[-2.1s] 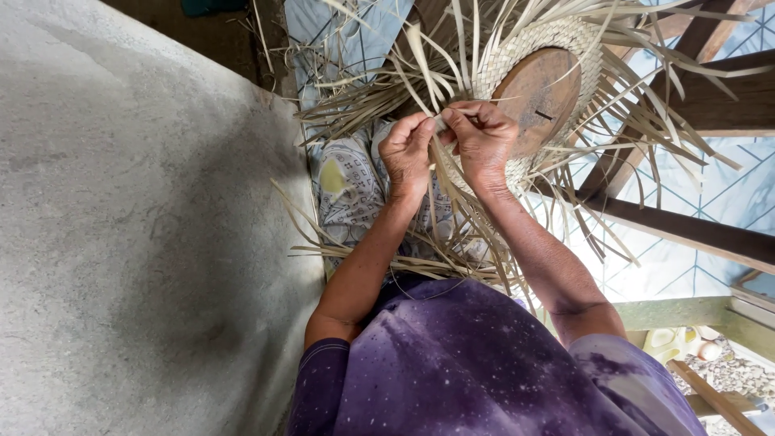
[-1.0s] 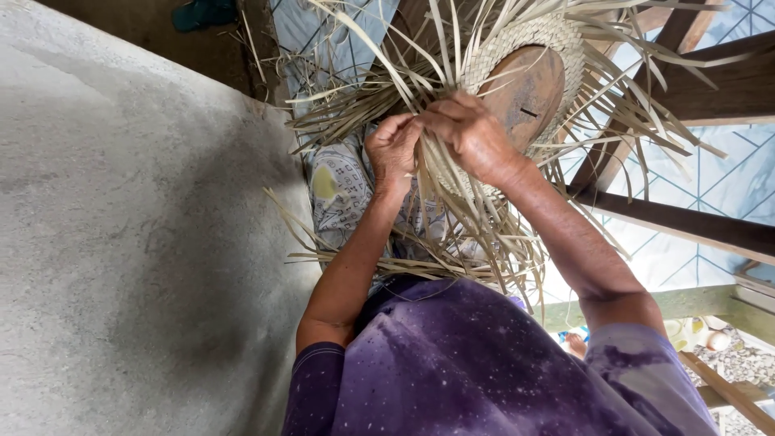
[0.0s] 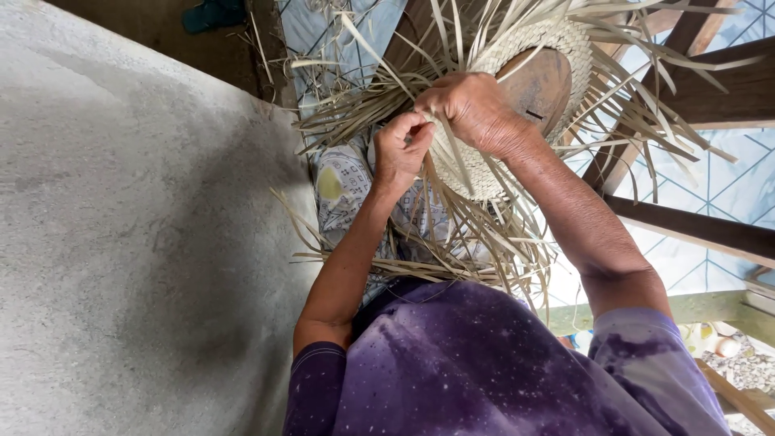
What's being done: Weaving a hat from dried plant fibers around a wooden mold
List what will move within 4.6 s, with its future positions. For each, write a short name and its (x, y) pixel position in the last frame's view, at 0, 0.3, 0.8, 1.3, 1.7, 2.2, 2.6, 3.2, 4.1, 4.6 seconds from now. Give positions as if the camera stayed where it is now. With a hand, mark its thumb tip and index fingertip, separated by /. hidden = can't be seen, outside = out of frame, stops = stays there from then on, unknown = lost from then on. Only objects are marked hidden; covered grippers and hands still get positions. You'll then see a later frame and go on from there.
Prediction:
left hand: (435, 128)/(432, 125) (428, 120)/(430, 124) (437, 116)/(431, 117) (440, 107)/(436, 115) (438, 115)/(434, 113) (471, 109)/(468, 114) (469, 119)/(468, 107) (469, 141)/(463, 122) (458, 140)/(446, 132) (466, 139)/(454, 127)
right hand: (419, 105)/(415, 115) (429, 108)/(442, 120) (423, 108)/(428, 106) (463, 108)/(468, 113) (448, 157)/(448, 168) (467, 158)/(457, 159) (527, 96)/(518, 120) (542, 82)/(536, 104) (462, 139)/(453, 125) (455, 138)/(456, 127)

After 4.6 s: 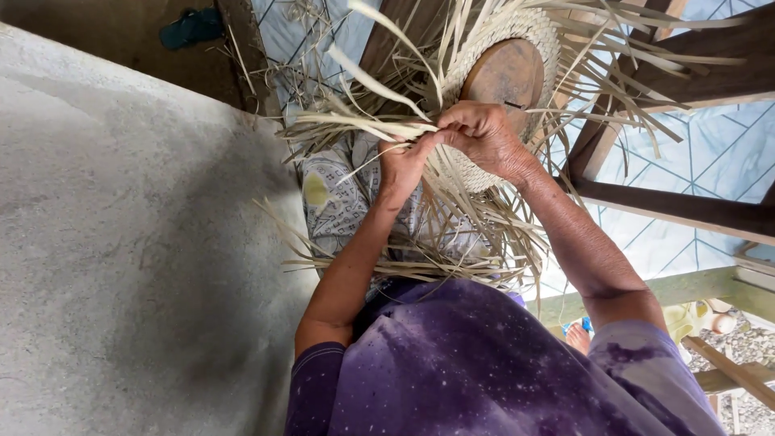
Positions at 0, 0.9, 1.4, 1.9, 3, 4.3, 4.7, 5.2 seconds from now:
left hand: (445, 136)/(432, 125) (434, 139)/(426, 138) (415, 150)/(412, 151) (414, 154)/(414, 148) (410, 157)/(411, 143) (422, 154)/(416, 150) (415, 151)/(409, 162) (407, 147)/(414, 149)
right hand: (433, 135)/(433, 124) (404, 156)/(391, 156) (425, 147)/(436, 161) (434, 149)/(439, 154) (395, 151)/(389, 144) (396, 146)/(395, 145) (409, 141)/(412, 147) (422, 161)/(418, 156)

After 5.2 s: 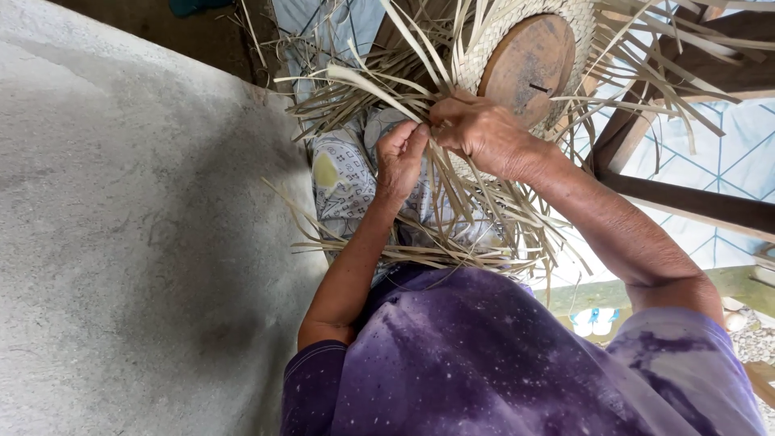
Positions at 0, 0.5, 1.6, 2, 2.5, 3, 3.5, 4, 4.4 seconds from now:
left hand: (422, 128)/(429, 131) (436, 130)/(433, 123) (436, 128)/(435, 128) (433, 128)/(433, 114) (435, 122)/(439, 120) (441, 123)/(429, 146) (435, 125)/(433, 123) (449, 108)/(450, 109) (446, 117)/(443, 109)
right hand: (438, 145)/(433, 139) (429, 132)/(433, 127) (431, 114)/(437, 125) (419, 109)/(420, 115) (447, 126)/(443, 128) (452, 119)/(452, 115) (433, 123)/(433, 119) (454, 130)/(454, 133) (431, 100)/(443, 103)

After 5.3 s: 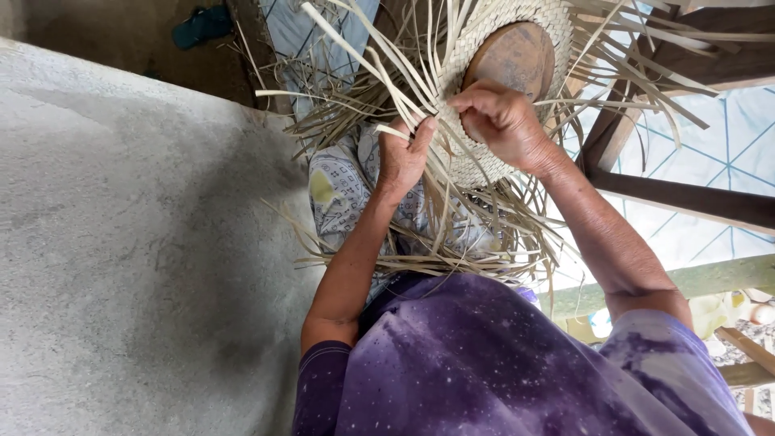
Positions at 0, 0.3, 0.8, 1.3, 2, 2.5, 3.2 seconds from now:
left hand: (436, 114)/(437, 113) (436, 121)/(434, 110) (440, 127)/(435, 116) (438, 120)/(434, 109) (438, 113)/(437, 111) (440, 115)/(424, 104) (418, 110)/(402, 140)
right hand: (460, 115)/(448, 109) (442, 122)/(441, 114) (420, 100)/(428, 104) (427, 101)/(431, 109) (455, 130)/(442, 131) (439, 120)/(429, 103) (392, 194)/(394, 197)

